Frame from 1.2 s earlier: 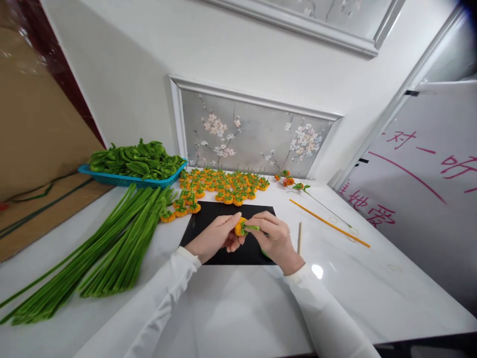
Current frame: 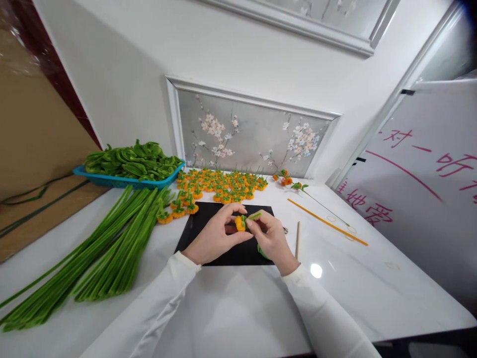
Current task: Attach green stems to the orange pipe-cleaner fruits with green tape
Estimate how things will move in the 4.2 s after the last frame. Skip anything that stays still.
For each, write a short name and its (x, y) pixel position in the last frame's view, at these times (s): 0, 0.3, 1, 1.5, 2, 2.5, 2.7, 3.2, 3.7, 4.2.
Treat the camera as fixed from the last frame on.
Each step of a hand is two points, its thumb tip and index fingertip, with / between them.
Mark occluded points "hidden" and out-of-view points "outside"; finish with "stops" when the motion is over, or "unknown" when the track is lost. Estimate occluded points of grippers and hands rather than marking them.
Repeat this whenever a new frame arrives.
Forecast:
orange pipe-cleaner fruit with green stem: (241, 224) (238, 222) (239, 223) (240, 232) (234, 222) (232, 228) (236, 234) (240, 221) stops
left hand: (250, 233)/(248, 214) (247, 227)/(248, 218) (249, 229)/(245, 216) (246, 219)/(246, 220) (242, 226)/(244, 221) (242, 235)/(243, 231) (240, 229)/(242, 224) (246, 228)/(247, 217) (242, 213)/(244, 217) (248, 230)/(248, 219)
right hand: (248, 221)/(247, 226) (247, 223)/(244, 225) (247, 221)/(246, 227) (245, 223)/(243, 227) (245, 225)/(242, 222) (247, 226)/(239, 229) (247, 226)/(239, 233) (248, 222)/(246, 223) stops

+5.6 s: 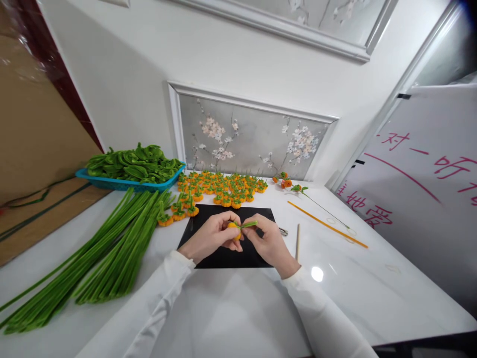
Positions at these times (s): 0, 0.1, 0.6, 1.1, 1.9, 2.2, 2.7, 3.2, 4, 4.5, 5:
orange pipe-cleaner fruit with green stem: (235, 230) (235, 231) (234, 228) (231, 230) (235, 238) (233, 241) (233, 245) (237, 243) (239, 227) (237, 231) (234, 223)
left hand: (243, 232)/(242, 229) (242, 230)/(241, 228) (249, 237)/(245, 225) (239, 236)/(240, 233) (242, 240)/(233, 241) (245, 235)/(236, 241) (244, 236)/(238, 244) (249, 234)/(239, 241) (252, 236)/(246, 220) (243, 223)/(241, 220) (247, 227)/(243, 226)

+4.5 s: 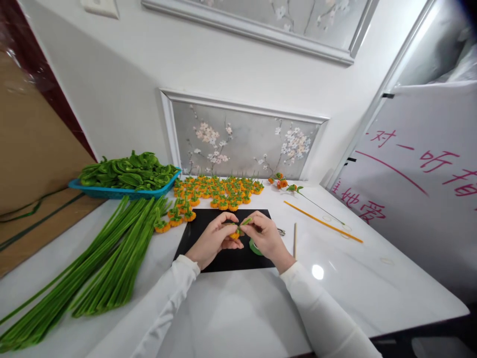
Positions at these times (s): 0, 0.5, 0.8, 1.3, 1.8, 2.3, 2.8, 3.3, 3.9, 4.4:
orange pipe-cleaner fruit with green stem: (235, 234) (231, 227) (228, 231) (235, 243) (235, 241) (227, 233) (228, 245) stops
left hand: (240, 226)/(237, 223) (244, 230)/(240, 228) (243, 235)/(236, 234) (241, 239)/(239, 240) (236, 225)/(241, 233) (240, 234)/(237, 232) (237, 238)/(237, 239) (242, 243)/(239, 234) (241, 243)/(236, 241) (242, 240)/(238, 238)
right hand: (242, 227)/(242, 232) (241, 224)/(246, 234) (239, 228)/(241, 236) (237, 231)/(238, 233) (240, 228)/(245, 236) (238, 231)/(238, 235) (240, 233)/(234, 237) (237, 238)/(237, 243) (241, 236)/(232, 228) (242, 235)/(235, 225)

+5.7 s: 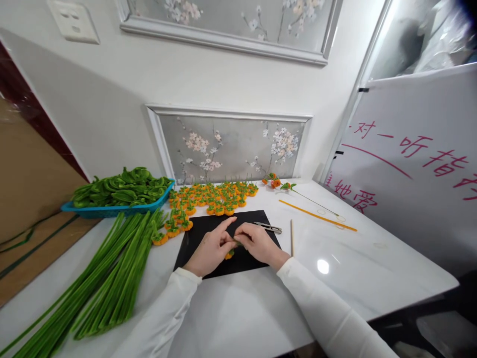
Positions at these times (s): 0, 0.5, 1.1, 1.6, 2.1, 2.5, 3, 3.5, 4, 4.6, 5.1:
orange pipe-cleaner fruit with green stem: (229, 255) (229, 255) (226, 253) (223, 248) (223, 250) (222, 250) (222, 249) (219, 250) (223, 249) stops
small metal thread snips: (269, 227) (269, 227) (269, 227) (269, 227) (266, 226) (302, 220) (301, 220) (297, 226) stops
left hand: (236, 241)/(237, 217) (236, 242)/(239, 218) (238, 244)/(236, 232) (235, 240)/(228, 241) (236, 243)/(232, 243) (234, 241)/(231, 243) (233, 240)/(231, 242) (231, 239)/(227, 241) (234, 238)/(230, 242) (236, 241)/(230, 243) (237, 238)/(232, 245)
right hand: (238, 236)/(235, 241) (238, 236)/(236, 243) (238, 238)/(233, 237) (242, 229)/(237, 224) (269, 228)/(270, 226) (303, 220)/(305, 219) (303, 220)/(305, 220) (228, 243)/(225, 236) (236, 235)/(232, 230) (233, 238)/(228, 224) (231, 240)/(229, 228)

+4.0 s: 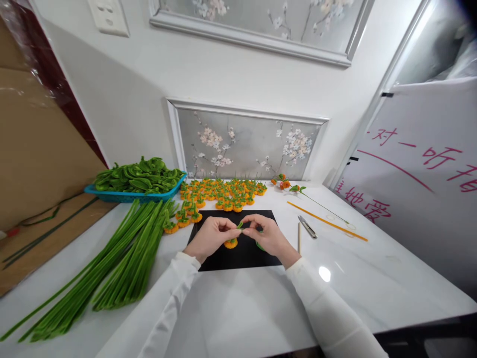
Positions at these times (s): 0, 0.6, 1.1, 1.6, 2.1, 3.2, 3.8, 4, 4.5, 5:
orange pipe-cleaner fruit with green stem: (231, 242) (231, 244) (232, 243) (234, 242) (231, 231) (232, 233) hidden hidden hidden (233, 243)
left hand: (243, 233)/(238, 236) (244, 235)/(238, 237) (246, 233)/(240, 239) (244, 229)/(243, 228) (246, 235)/(242, 222) (243, 235)/(245, 226) (237, 231)/(248, 220) (235, 229)/(246, 219) (238, 231)/(246, 216) (240, 231)/(249, 219)
right hand: (244, 230)/(241, 224) (242, 232)/(237, 218) (240, 234)/(237, 222) (243, 230)/(236, 221) (246, 226)/(242, 230) (243, 228)/(240, 234) (244, 228)/(240, 235) (245, 228)/(238, 233) (245, 227)/(240, 232) (246, 228)/(242, 234)

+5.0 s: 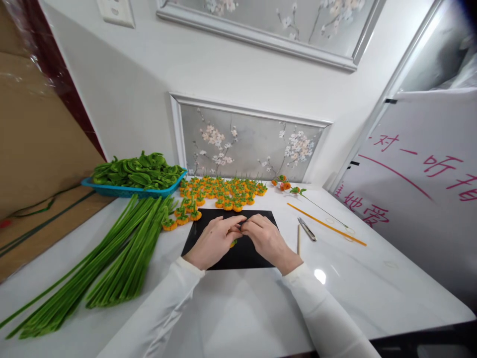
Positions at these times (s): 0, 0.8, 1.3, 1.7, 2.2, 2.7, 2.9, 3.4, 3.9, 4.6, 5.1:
left hand: (241, 230)/(250, 219) (234, 230)/(246, 221) (235, 227)/(246, 217) (235, 229)/(246, 217) (241, 231)/(242, 230) (237, 229)/(241, 234) (239, 228)/(243, 234) (239, 228)/(246, 222) (237, 228)/(243, 234) (241, 233)/(240, 240) (240, 226)/(241, 230)

